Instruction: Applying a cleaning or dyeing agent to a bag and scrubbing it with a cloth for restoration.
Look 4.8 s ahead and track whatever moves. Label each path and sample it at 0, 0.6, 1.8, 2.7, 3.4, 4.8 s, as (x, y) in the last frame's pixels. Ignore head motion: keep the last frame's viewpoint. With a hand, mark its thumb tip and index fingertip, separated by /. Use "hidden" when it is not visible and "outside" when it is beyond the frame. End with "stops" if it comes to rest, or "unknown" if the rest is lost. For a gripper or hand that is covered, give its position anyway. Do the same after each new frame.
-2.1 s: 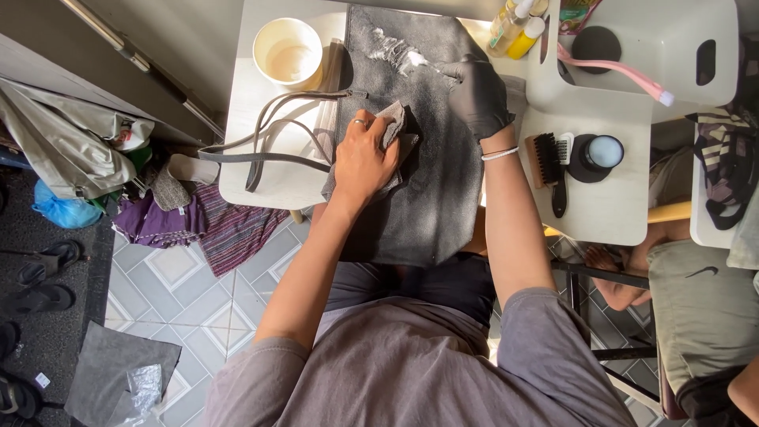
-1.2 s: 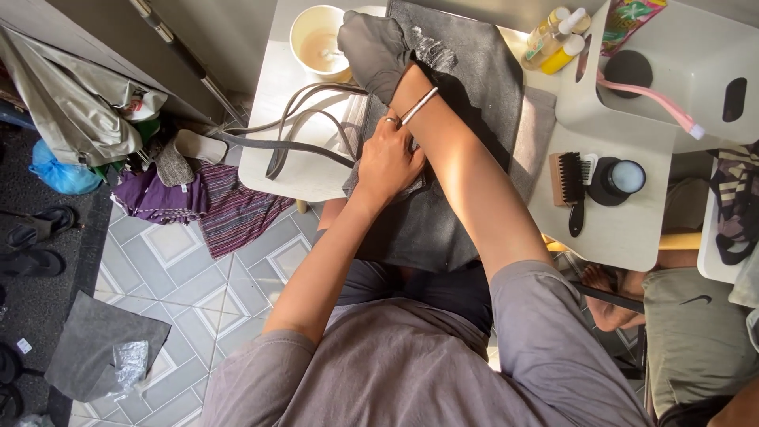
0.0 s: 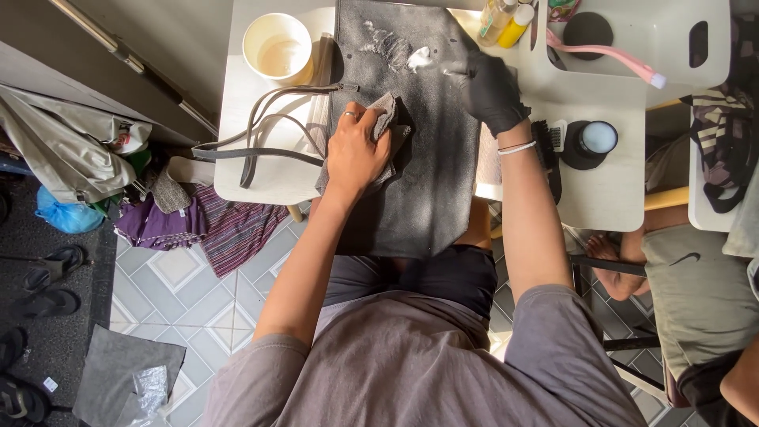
white-headed toothbrush: (449, 70) (459, 79) (433, 62) (418, 50) (396, 43) (464, 95)
gray cleaning cloth: (375, 139) (376, 139) (376, 138) (375, 138) (372, 137) (376, 72)
left hand: (386, 130)/(380, 114) (386, 129)/(380, 113) (386, 130)/(379, 113) (387, 131)/(380, 114) (386, 130)/(378, 114) (390, 57)/(389, 57)
right hand: (469, 78)/(449, 67) (477, 84)/(459, 73) (441, 58)/(437, 52) (446, 60)/(423, 46) (410, 56)/(390, 47) (467, 112)/(466, 90)

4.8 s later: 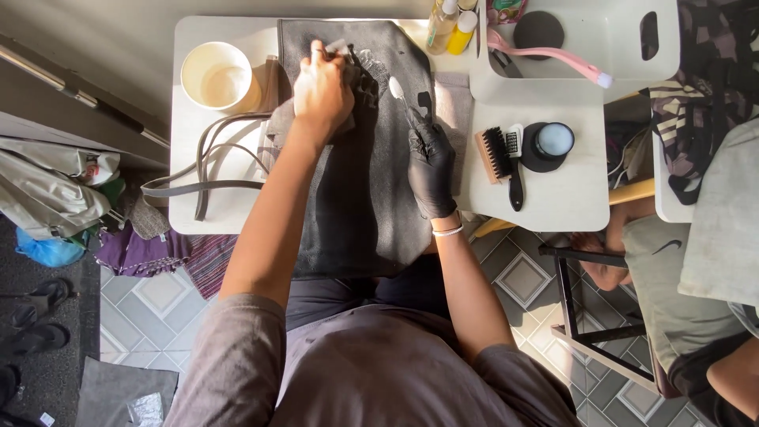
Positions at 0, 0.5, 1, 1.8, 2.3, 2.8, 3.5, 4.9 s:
white-headed toothbrush: (409, 114) (414, 118) (413, 115) (414, 114) (411, 119) (407, 121) (390, 114) (280, 50)
gray cleaning cloth: (326, 93) (342, 150) (341, 89) (343, 137) (330, 150) (328, 157) (324, 165) (323, 167)
left hand: (338, 77)/(338, 77) (377, 141)/(380, 118) (353, 68)/(353, 71) (374, 138)/(377, 127) (363, 143)/(363, 121) (358, 153)/(355, 127) (359, 183)/(349, 143) (364, 179)/(348, 144)
right hand: (414, 130)/(410, 109) (416, 127)/(415, 105) (417, 134)/(414, 113) (414, 126)/(411, 111) (413, 127)/(408, 112) (404, 126)/(399, 107) (393, 127)/(386, 107) (293, 61)/(283, 52)

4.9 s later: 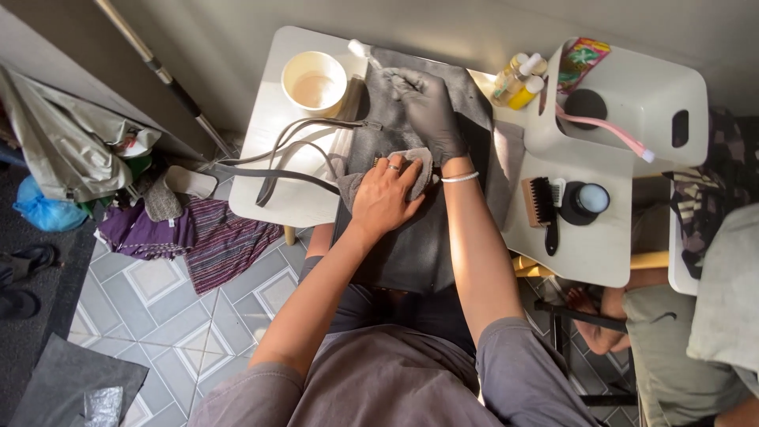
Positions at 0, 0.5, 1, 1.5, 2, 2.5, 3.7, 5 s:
white-headed toothbrush: (383, 69) (441, 89) (436, 90) (431, 79) (417, 75) (414, 76) (444, 80) (461, 98)
right hand: (392, 80)/(384, 71) (454, 107)/(442, 83) (446, 111)/(434, 98) (438, 102)/(423, 76) (424, 96)/(408, 72) (416, 89)/(404, 81) (446, 99)/(436, 83) (475, 101)/(467, 91)

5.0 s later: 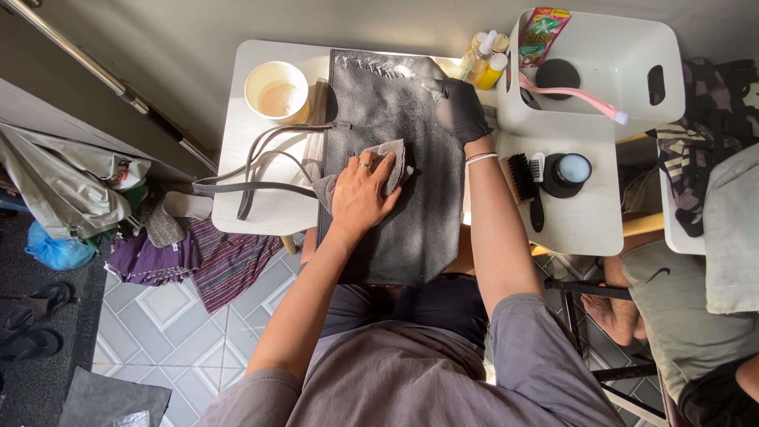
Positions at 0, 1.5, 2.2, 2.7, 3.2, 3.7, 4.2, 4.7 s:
white-headed toothbrush: (427, 84) (425, 83) (413, 79) (398, 74) (297, 93) (291, 90) (407, 80) (405, 77)
gray cleaning cloth: (365, 174) (362, 172) (361, 173) (361, 174) (343, 187) (341, 189) (362, 176) (362, 172)
left hand: (400, 185)/(389, 152) (400, 185)/(388, 151) (400, 185)/(389, 152) (399, 186)/(388, 153) (394, 185)/(380, 176) (395, 186)/(382, 169) (399, 186)/(387, 153) (399, 185)/(388, 152)
right hand: (441, 85)/(432, 76) (434, 103)/(424, 67) (435, 97)/(410, 72) (420, 91)/(396, 70) (311, 97)/(309, 105) (306, 88)/(303, 92) (416, 82)/(413, 90) (408, 87)/(406, 77)

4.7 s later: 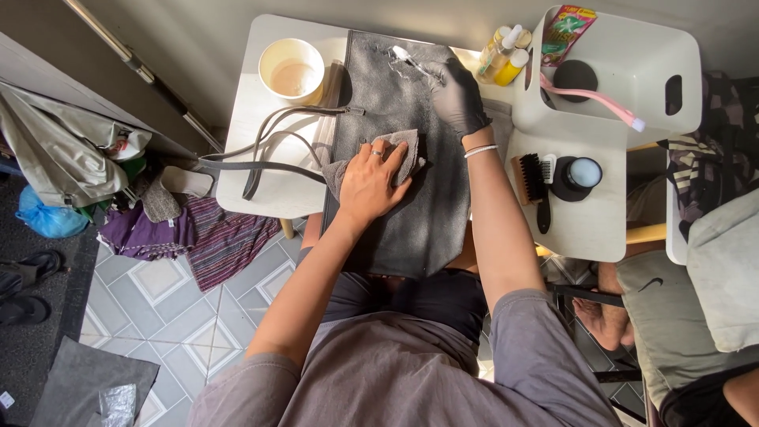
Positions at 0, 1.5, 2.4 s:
white-headed toothbrush: (423, 70) (389, 65) (385, 53)
right hand: (426, 80)/(424, 70) (391, 81)/(376, 68) (400, 72)/(376, 50)

